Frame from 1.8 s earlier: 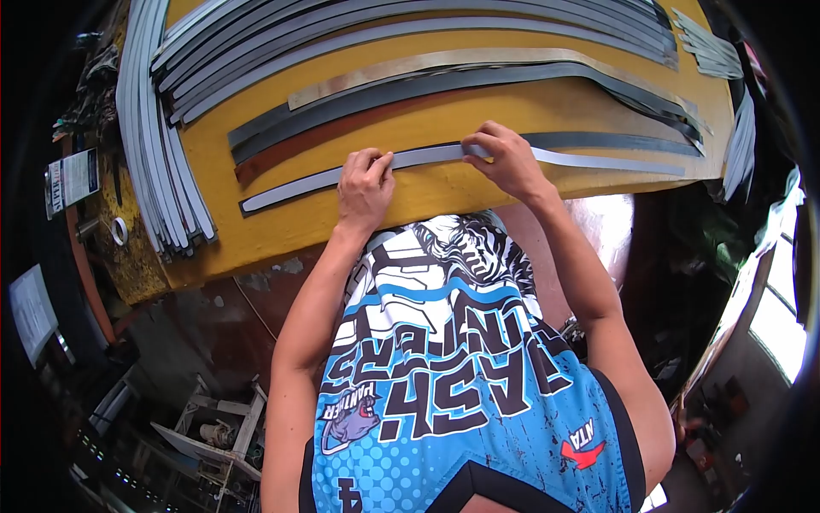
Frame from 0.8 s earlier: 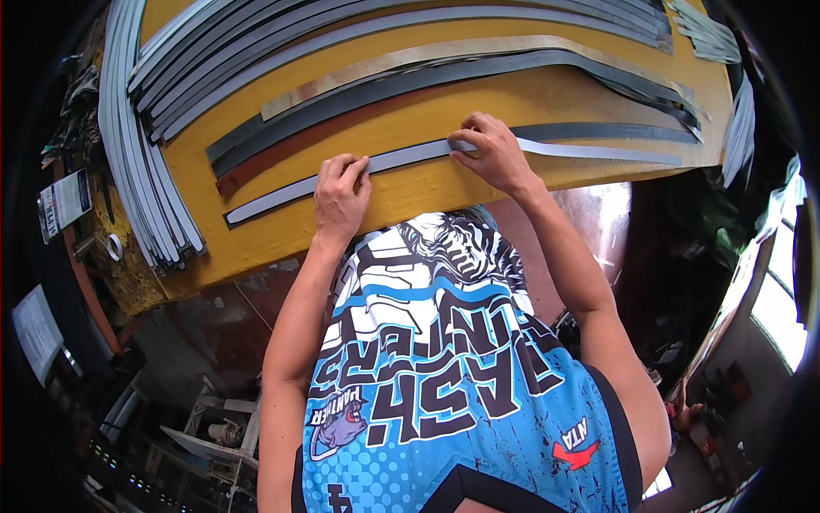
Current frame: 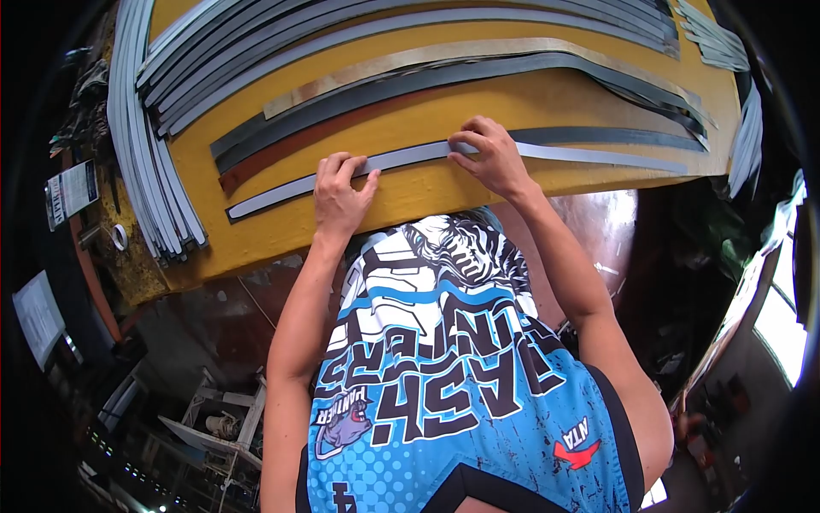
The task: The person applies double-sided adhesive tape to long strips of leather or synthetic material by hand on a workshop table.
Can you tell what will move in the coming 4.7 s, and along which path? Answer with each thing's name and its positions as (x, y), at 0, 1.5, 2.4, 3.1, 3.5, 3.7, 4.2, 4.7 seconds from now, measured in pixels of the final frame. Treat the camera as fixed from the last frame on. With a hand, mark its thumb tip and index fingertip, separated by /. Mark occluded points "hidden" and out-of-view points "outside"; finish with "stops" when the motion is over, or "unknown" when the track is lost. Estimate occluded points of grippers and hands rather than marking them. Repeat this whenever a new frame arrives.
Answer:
long light gray strip: (442, 150) (477, 146) (504, 141) (500, 140) (496, 140) (498, 141) (526, 137) (549, 136)
left hand: (371, 172)/(362, 160) (445, 156)/(442, 144) (447, 156)/(444, 143) (451, 154)/(444, 144) (449, 155)/(447, 142) (449, 155)/(449, 142) (519, 145)/(521, 133) (531, 144)/(528, 133)
right hand: (454, 156)/(457, 144) (477, 155)/(479, 140) (535, 146)/(536, 133) (536, 146)/(538, 135) (534, 146)/(536, 134) (534, 146)/(535, 133) (534, 146)/(535, 133) (587, 147)/(587, 130)

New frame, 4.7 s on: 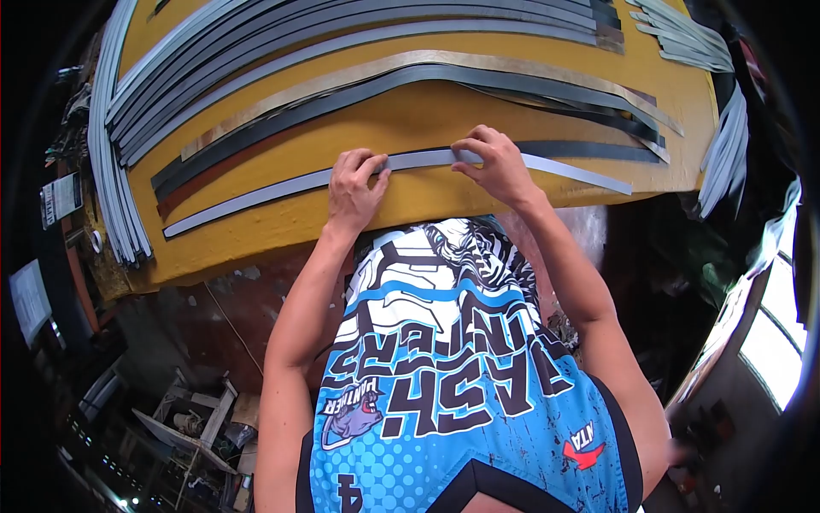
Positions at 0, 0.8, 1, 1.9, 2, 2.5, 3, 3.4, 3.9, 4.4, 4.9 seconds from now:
long light gray strip: (405, 160) (410, 159) (410, 159) (459, 152) (461, 152) (462, 152) (464, 151) (464, 151) (465, 151) (471, 151) (455, 153)
left hand: (385, 171)/(381, 160) (386, 170)/(381, 160) (387, 170)/(383, 160) (454, 160)/(453, 149) (455, 160)/(453, 148) (455, 161)/(452, 148) (456, 161)/(452, 147) (455, 161)/(453, 149) (456, 162)/(457, 148) (467, 162)/(471, 145) (475, 161)/(473, 145)
right hand: (456, 167)/(457, 148) (464, 162)/(464, 148) (464, 162)/(464, 148) (485, 163)/(484, 140) (503, 163)/(503, 142) (529, 161)/(527, 145) stops

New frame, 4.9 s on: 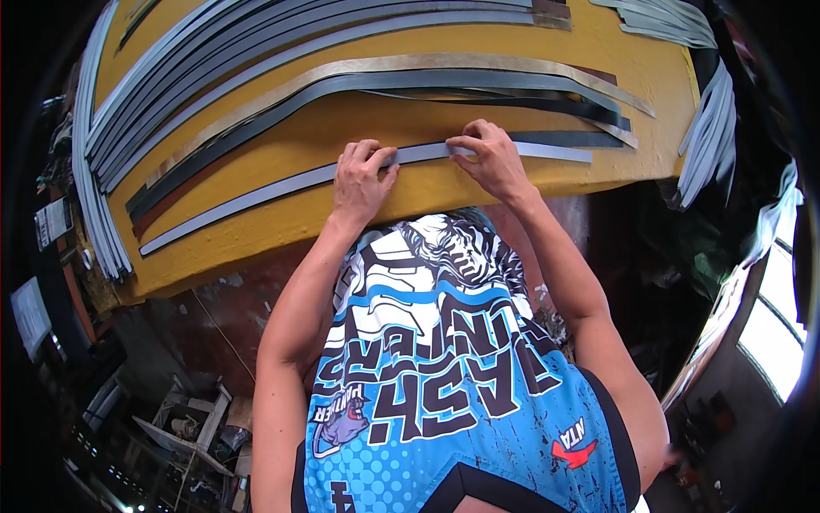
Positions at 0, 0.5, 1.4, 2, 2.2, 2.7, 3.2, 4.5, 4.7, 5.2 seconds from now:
long light gray strip: (372, 162) (372, 162) (352, 167) (352, 167) (352, 167) (352, 168) (372, 161) stops
left hand: (393, 167)/(390, 152) (394, 167)/(392, 153) (407, 163)/(407, 150) (408, 162)/(406, 150) (407, 161)/(406, 150) (407, 161)/(405, 151) (430, 160)/(431, 149) (419, 164)/(424, 151) stops
right hand: (457, 158)/(452, 144) (456, 155)/(452, 142) (456, 156)/(451, 142) (456, 155)/(456, 143) (456, 154)/(456, 143) (456, 155)/(456, 143) (454, 155)/(454, 143) (498, 156)/(500, 144) stops

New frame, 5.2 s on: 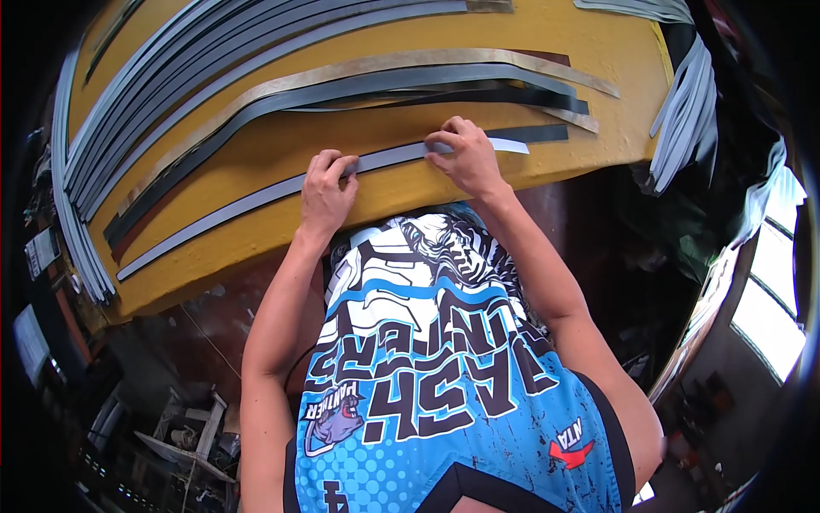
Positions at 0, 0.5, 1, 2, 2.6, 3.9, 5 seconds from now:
long light gray strip: (302, 182) (304, 183) (325, 175) (331, 172) (338, 171) (344, 169) (372, 163)
left hand: (351, 175)/(352, 160) (351, 175)/(352, 161) (399, 162)/(396, 148) (417, 158)/(413, 147) (417, 159)/(414, 147) (422, 160)/(422, 148) (485, 148)/(481, 136)
right hand: (431, 156)/(431, 143) (430, 155)/(431, 144) (430, 154)/(431, 143) (484, 155)/(483, 140) (487, 150)/(488, 138) (489, 150)/(488, 138) (529, 147)/(531, 131)

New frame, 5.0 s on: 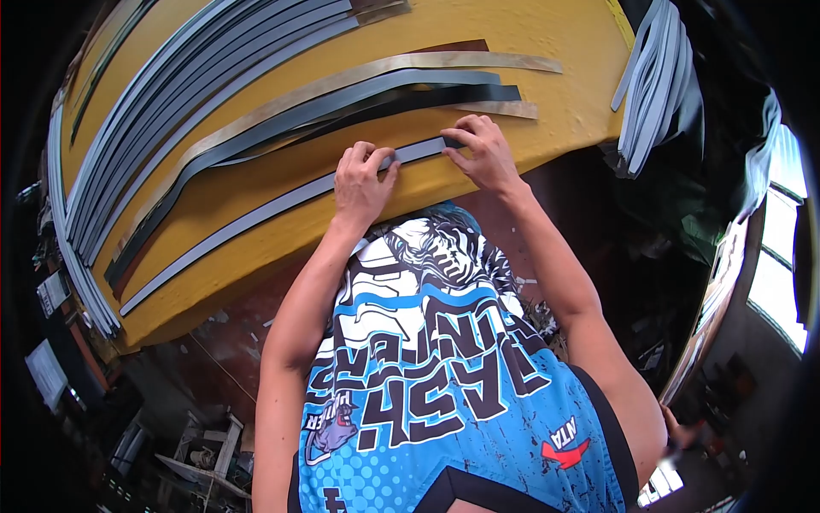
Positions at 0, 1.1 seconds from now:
left hand: (395, 164)/(388, 153) (403, 174)/(409, 154)
right hand: (449, 151)/(447, 134) (463, 140)/(461, 123)

